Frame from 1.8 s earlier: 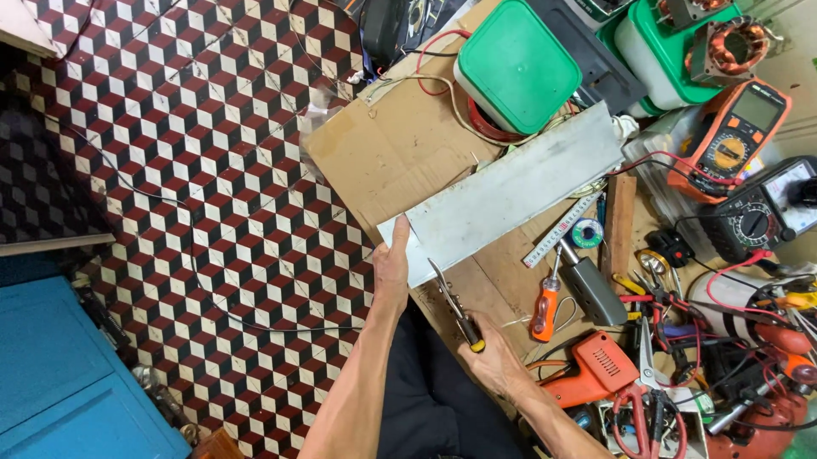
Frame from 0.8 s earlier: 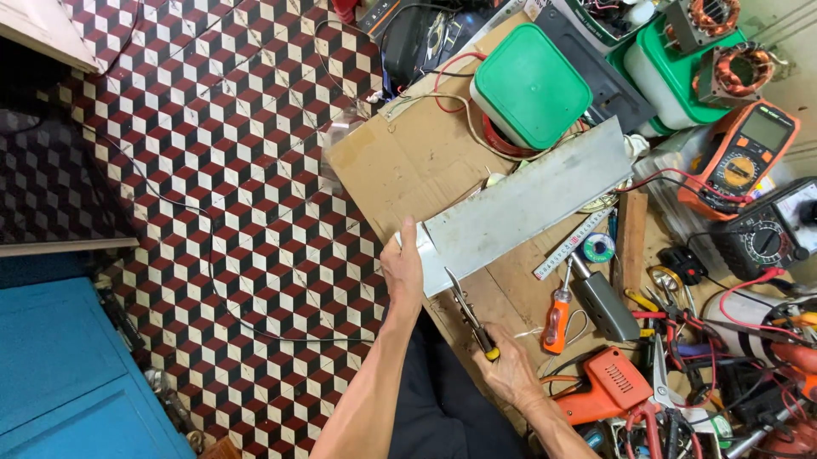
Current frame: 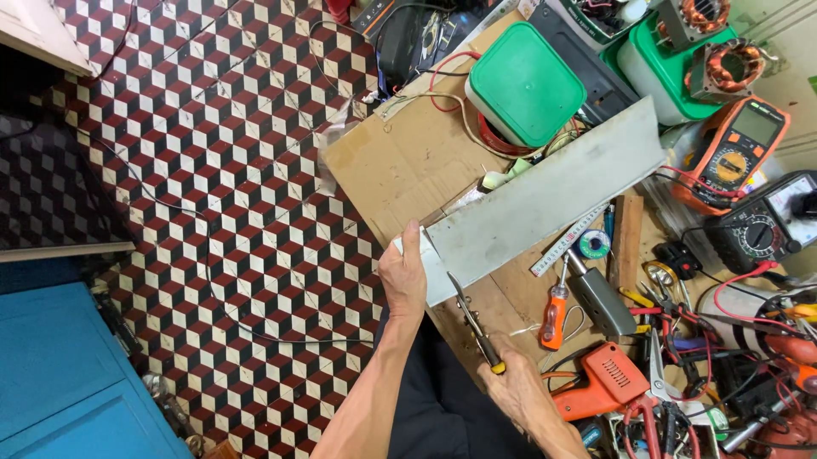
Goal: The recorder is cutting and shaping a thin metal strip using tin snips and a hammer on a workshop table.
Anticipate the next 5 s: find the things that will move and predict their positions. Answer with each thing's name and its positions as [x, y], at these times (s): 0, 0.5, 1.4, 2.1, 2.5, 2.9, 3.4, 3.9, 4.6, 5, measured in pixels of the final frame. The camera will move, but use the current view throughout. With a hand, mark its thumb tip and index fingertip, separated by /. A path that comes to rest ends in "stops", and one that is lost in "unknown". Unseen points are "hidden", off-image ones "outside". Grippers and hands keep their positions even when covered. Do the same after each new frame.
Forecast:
long gray metal strip: [536, 204] [562, 191] [551, 191] [555, 188] [557, 183] [544, 192] [543, 199] [545, 202] [549, 195] [542, 191]
yellow-handled tin snips: [475, 325] [483, 307] [472, 308] [475, 309] [473, 309] [477, 315] [484, 322] [479, 322] [469, 307] [465, 303]
left hand: [410, 226]/[419, 243] [424, 206]/[432, 235] [413, 209]/[419, 242] [414, 208]/[426, 237] [412, 207]/[422, 235] [412, 215]/[426, 238] [415, 219]/[428, 247] [415, 219]/[426, 249] [416, 210]/[425, 240] [407, 207]/[421, 231]
right hand: [485, 363]/[486, 335] [484, 347]/[492, 317] [472, 344]/[477, 316] [474, 339]/[481, 314] [472, 336]/[482, 313] [483, 345]/[488, 316] [491, 360]/[502, 329] [485, 367]/[491, 326] [466, 340]/[476, 309] [465, 333]/[471, 312]

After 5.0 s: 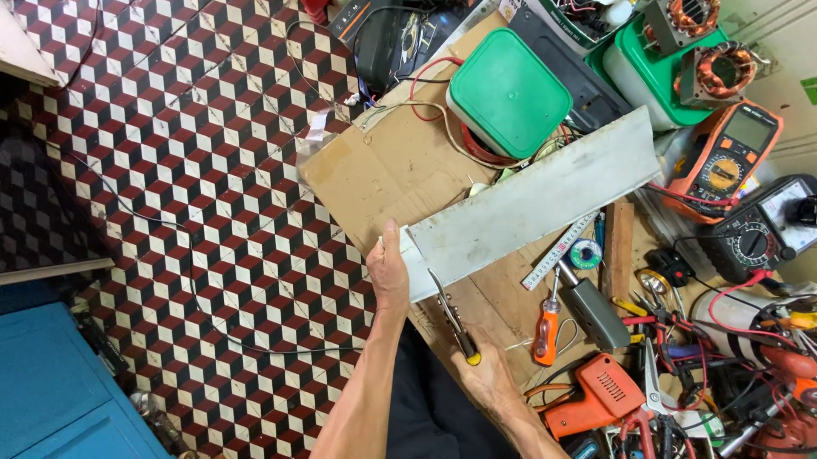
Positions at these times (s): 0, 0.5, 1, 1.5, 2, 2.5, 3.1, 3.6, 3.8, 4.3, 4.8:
left hand: [388, 225]/[405, 249] [387, 224]/[402, 248] [388, 227]/[404, 248] [389, 228]/[403, 251] [393, 228]/[412, 248] [393, 230]/[405, 257] [389, 223]/[409, 240] [390, 227]/[406, 252] [392, 230]/[405, 262] [391, 232]/[404, 265] [386, 225]/[403, 254]
right hand: [454, 351]/[460, 328] [454, 350]/[459, 328] [453, 354]/[463, 330] [454, 352]/[460, 333] [460, 351]/[464, 333] [458, 352]/[466, 325] [454, 345]/[457, 330] [459, 349]/[472, 331] [466, 354]/[474, 335] stops

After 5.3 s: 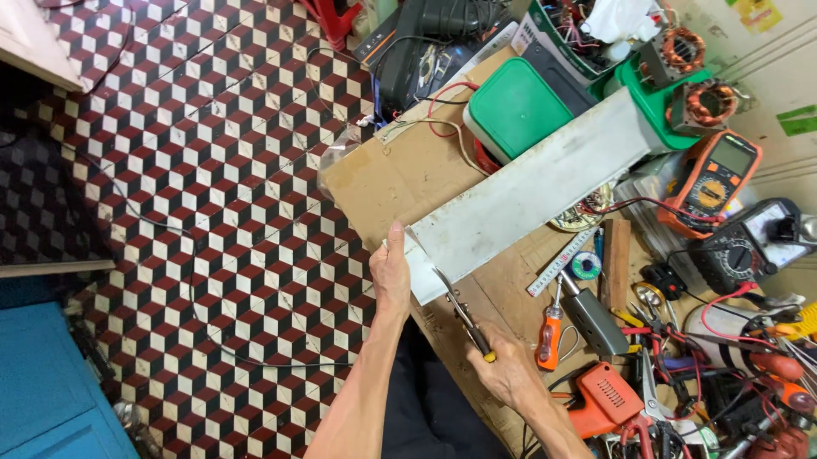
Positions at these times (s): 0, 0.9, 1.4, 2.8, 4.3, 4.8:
long gray metal strip: [526, 195] [533, 196] [542, 199] [530, 190] [537, 182] [540, 177]
yellow-handled tin snips: [466, 319] [465, 311] [467, 310] [466, 303] [456, 292] [457, 290]
left hand: [395, 227]/[413, 247] [417, 235]/[422, 262] [425, 242]/[441, 277] [422, 243]/[435, 254] [421, 229]/[433, 245] [420, 227]/[433, 246]
right hand: [472, 349]/[476, 322] [470, 339]/[472, 313] [471, 338]/[477, 308] [471, 333]/[476, 306] [452, 312]/[457, 297] [455, 310]/[460, 299]

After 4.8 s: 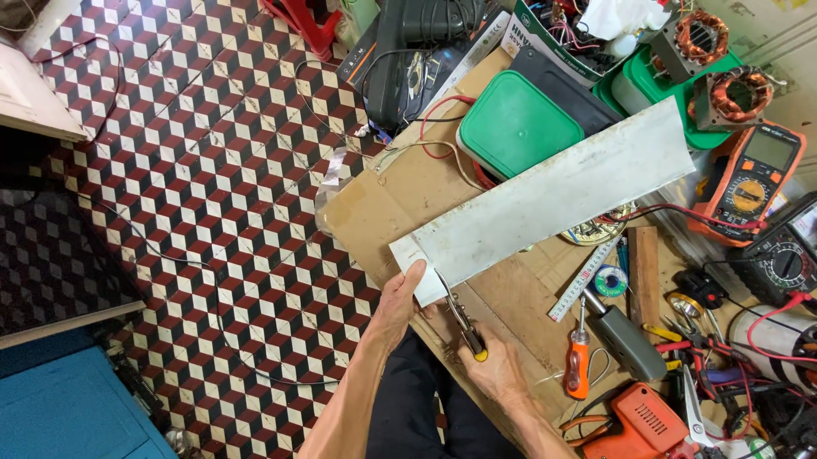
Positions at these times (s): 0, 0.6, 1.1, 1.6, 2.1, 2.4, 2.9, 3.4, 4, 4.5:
long gray metal strip: [543, 200] [543, 209] [549, 228] [517, 244] [507, 257] [509, 247] [601, 279] [708, 262] [706, 295] [618, 310]
yellow-handled tin snips: [465, 323] [472, 327] [486, 346] [478, 362] [504, 373] [531, 346] [566, 448] stops
left hand: [418, 265]/[435, 281] [424, 277]/[443, 293] [436, 297]/[445, 287] [418, 297]/[430, 285] [410, 310]/[424, 305] [377, 333]/[398, 317] [429, 375]/[445, 351] [444, 363]/[453, 351] [445, 358]/[459, 352] [462, 354]/[479, 346]
right hand: [464, 345]/[469, 330] [471, 350]/[476, 336] [490, 377]/[490, 346] [487, 399]/[476, 369] [526, 416]/[516, 371] [538, 374]/[528, 344] [533, 318]/[545, 267] [533, 339]/[548, 301] [555, 346]/[572, 299] [576, 323]/[569, 283]

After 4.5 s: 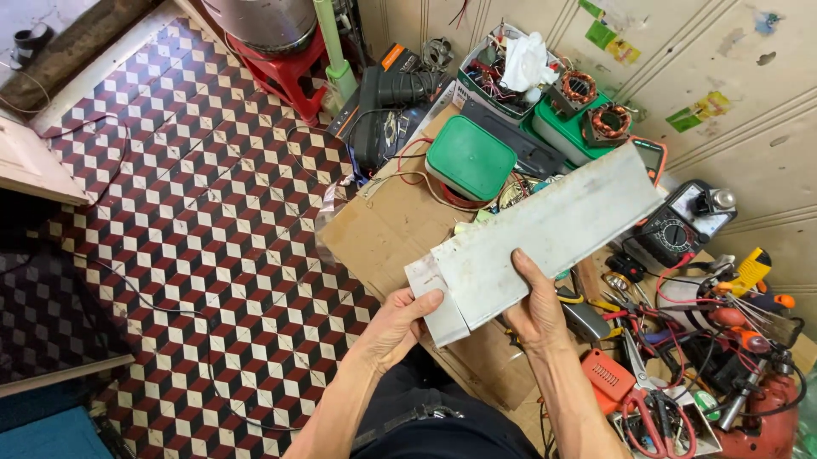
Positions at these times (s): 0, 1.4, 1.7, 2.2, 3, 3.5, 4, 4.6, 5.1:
long gray metal strip: [541, 242] [552, 254] [621, 207] [532, 193] [295, 229] [238, 164] [237, 70] [315, 39] [344, 25]
small rectangular metal piece: hidden hidden hidden [407, 297] [190, 254] [182, 206] [199, 98] [282, 38] [306, 9]
left hand: [435, 293]/[448, 292] [457, 289]/[470, 283] [443, 290]/[453, 294] [413, 303]/[420, 283] [197, 244]/[213, 247] [186, 197]/[199, 202] [203, 93]/[210, 104] [286, 39]/[290, 41] [311, 11]/[317, 18]
right hand: [514, 257]/[509, 237] [532, 257]/[529, 239] [520, 259]/[535, 234] [508, 283]/[509, 278] [302, 229]/[299, 223] [241, 164]/[242, 160] [231, 59]/[241, 69] [263, 43]/[285, 70] [281, 67]/[292, 84]

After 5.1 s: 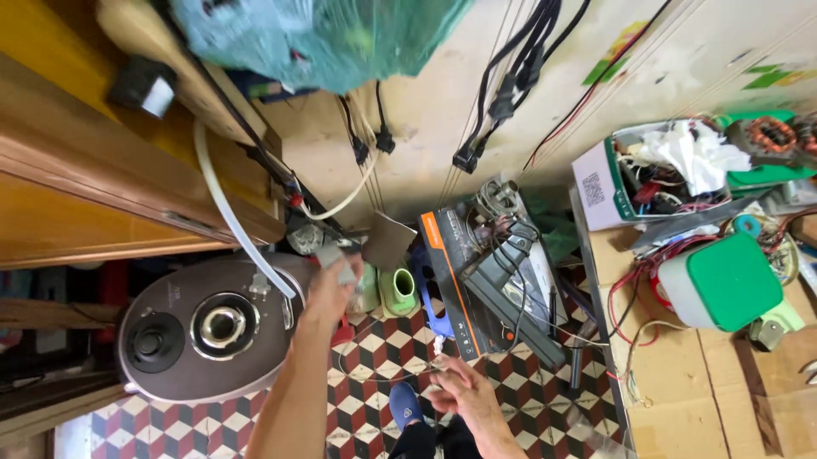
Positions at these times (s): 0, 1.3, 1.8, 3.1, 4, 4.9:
small rectangular metal piece: [336, 263] outside outside [710, 439] [778, 443] outside
yellow-handled tin snips: outside outside outside outside [786, 282] [786, 282]
brown wooden block: outside outside outside outside [809, 252] outside
left hand: [346, 261]/[351, 258] outside outside [722, 450]/[700, 445] outside/[774, 455] outside
right hand: [442, 372]/[440, 363] outside outside outside outside outside

